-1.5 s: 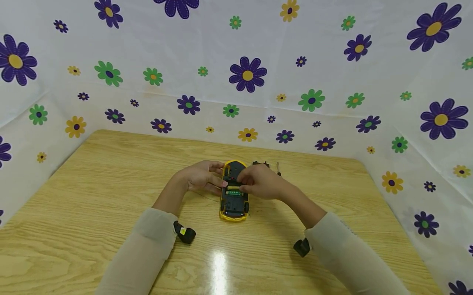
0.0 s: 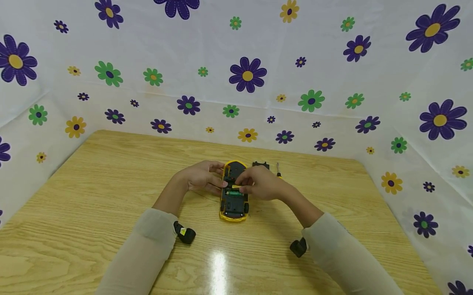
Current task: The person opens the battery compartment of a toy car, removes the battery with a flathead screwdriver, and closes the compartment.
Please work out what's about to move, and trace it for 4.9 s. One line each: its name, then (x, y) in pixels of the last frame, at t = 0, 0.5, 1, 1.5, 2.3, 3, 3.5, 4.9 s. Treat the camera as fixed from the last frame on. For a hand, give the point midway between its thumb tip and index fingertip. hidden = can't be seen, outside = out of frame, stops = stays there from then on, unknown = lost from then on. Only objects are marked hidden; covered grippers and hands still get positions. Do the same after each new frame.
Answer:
gold AA battery: (237, 187) (247, 181) (258, 181) (258, 184) (259, 187) stops
right hand: (239, 186) (248, 182) (258, 181) (260, 183) (260, 185) (260, 182) (251, 181) (232, 193)

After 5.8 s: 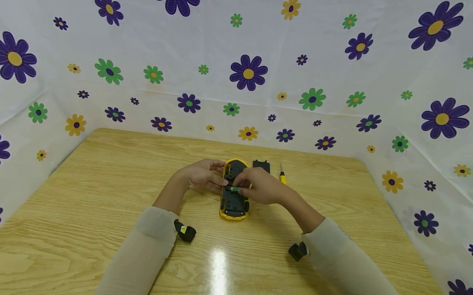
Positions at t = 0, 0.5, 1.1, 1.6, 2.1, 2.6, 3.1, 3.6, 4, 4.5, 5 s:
green AA battery: (236, 189) (248, 187) (261, 194) (262, 198) stops
right hand: (237, 189) (249, 187) (262, 192) (262, 197) (261, 197) (261, 197) (262, 192) (266, 180) (265, 167) (261, 160) (261, 163)

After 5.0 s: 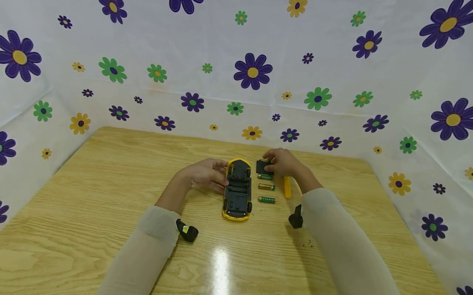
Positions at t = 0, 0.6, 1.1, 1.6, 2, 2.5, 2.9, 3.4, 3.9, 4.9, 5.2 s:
black battery cover: (264, 167) (264, 165) (266, 163) (268, 161) (265, 166) (261, 171) (254, 175) (246, 180) (241, 184) stops
right hand: (264, 163) (264, 161) (269, 157) (272, 155) (269, 159) (263, 164) (257, 167) (249, 172) (244, 175) stops

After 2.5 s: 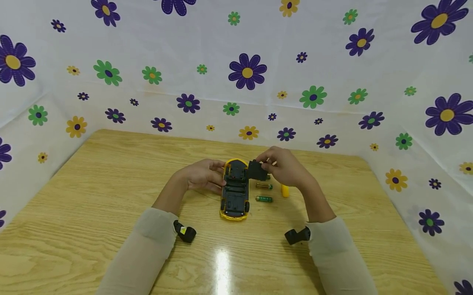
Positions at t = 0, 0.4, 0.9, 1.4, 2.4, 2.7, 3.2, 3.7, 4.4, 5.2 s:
black battery cover: (257, 170) (250, 174) (243, 180) (238, 184) stops
right hand: (259, 163) (253, 167) (246, 172) (241, 175) (239, 177) (239, 177) (237, 179) (238, 181) (242, 181) (242, 181)

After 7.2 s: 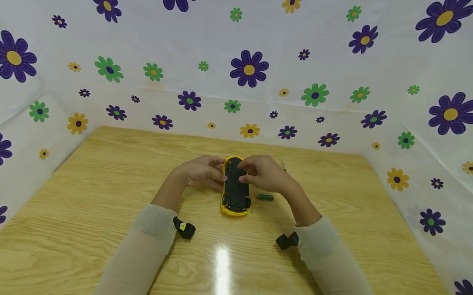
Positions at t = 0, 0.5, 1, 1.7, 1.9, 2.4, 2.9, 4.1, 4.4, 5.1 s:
right hand: (240, 174) (232, 177) (229, 173) (231, 170) (233, 170) (235, 169) (238, 169) stops

